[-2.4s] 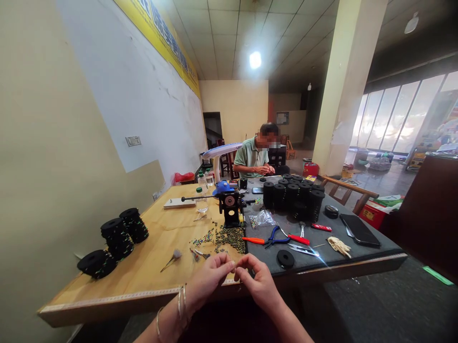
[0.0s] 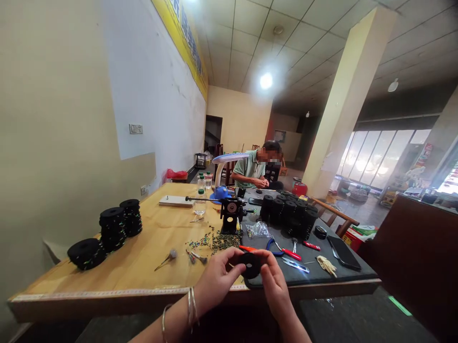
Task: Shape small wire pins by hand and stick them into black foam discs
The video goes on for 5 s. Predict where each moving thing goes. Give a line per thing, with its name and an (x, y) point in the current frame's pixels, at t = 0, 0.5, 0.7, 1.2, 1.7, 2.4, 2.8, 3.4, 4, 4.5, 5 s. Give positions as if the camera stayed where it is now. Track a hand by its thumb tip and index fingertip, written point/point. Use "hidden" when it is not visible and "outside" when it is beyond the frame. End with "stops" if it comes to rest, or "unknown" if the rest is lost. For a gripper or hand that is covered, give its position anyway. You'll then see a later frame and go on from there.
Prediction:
black foam disc: (248, 266) (222, 267) (221, 276) (223, 287) (230, 280) (225, 288) (224, 293) (228, 281) (228, 291) (230, 297) (220, 304)
left hand: (246, 266)/(248, 261) (223, 261)/(224, 255) (221, 271)/(224, 267) (226, 288)/(234, 287) (226, 293)/(230, 260) (220, 299)/(232, 276) (218, 294)/(224, 285) (226, 284)/(221, 279) (235, 294)/(227, 284) (234, 301)/(228, 299) (221, 294)/(227, 288)
right hand: (261, 264)/(252, 256) (235, 279)/(237, 289) (238, 275)/(241, 281) (234, 284)/(229, 289) (236, 277)/(231, 288) (236, 273)/(238, 281) (233, 285)/(231, 285) (233, 290)/(231, 289) (237, 301)/(232, 298) (229, 309)/(228, 313) (229, 306)/(224, 303)

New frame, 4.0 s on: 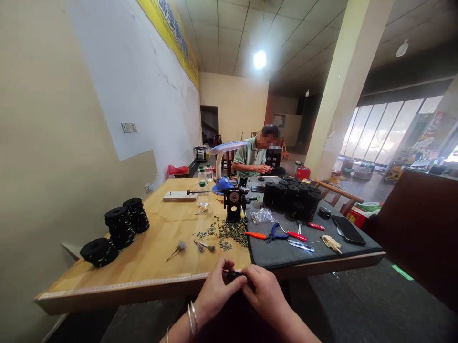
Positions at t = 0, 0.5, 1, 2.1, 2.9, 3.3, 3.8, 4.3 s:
black foam disc: (235, 276) (237, 282) (227, 290) (230, 292) (236, 289) (240, 290) stops
left hand: (242, 277)/(234, 269) (242, 284)/(236, 282) (229, 279)/(234, 272) (230, 285)/(237, 275) (236, 293)/(237, 272) (241, 292)/(239, 276) stops
right hand: (245, 283)/(241, 281) (238, 291)/(237, 294) (238, 288)/(233, 286) (243, 286)/(245, 294) (244, 279)/(241, 285) (245, 278)/(244, 285) (247, 282)/(244, 286) (247, 278)/(244, 282)

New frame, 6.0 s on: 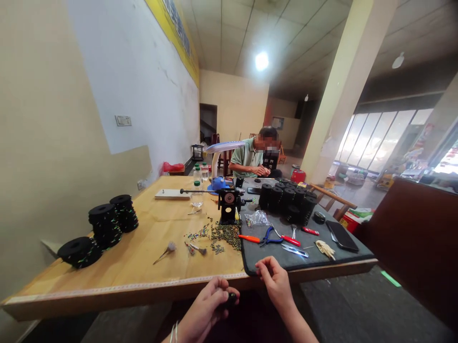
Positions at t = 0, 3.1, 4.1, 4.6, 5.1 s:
black foam disc: (228, 300) (186, 255) (190, 281) (190, 293) (189, 296)
left hand: (229, 293)/(226, 288) (183, 250)/(187, 254) (192, 278)/(194, 271) (191, 293)/(194, 283) (192, 296)/(195, 282)
right hand: (259, 263)/(258, 268) (199, 225)/(199, 227) (203, 270)/(203, 276) (206, 283)/(205, 288) (207, 288)/(206, 295)

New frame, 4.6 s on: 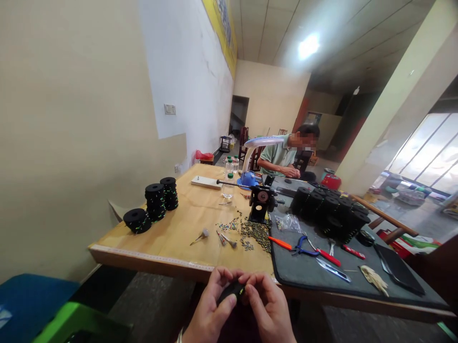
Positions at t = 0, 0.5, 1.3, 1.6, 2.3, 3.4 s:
black foam disc: (232, 293) (232, 296) (238, 300) (238, 302) (240, 298) (245, 296)
left hand: (234, 294)/(234, 282) (236, 298)/(236, 282) (241, 302)/(241, 281) (241, 303)/(241, 281) (240, 300)/(240, 280) (234, 289)/(236, 262)
right hand: (248, 287)/(244, 291) (249, 293)/(247, 299) (255, 287)/(250, 283) (252, 284)/(251, 289) (256, 280)/(253, 288) (255, 284)/(249, 292)

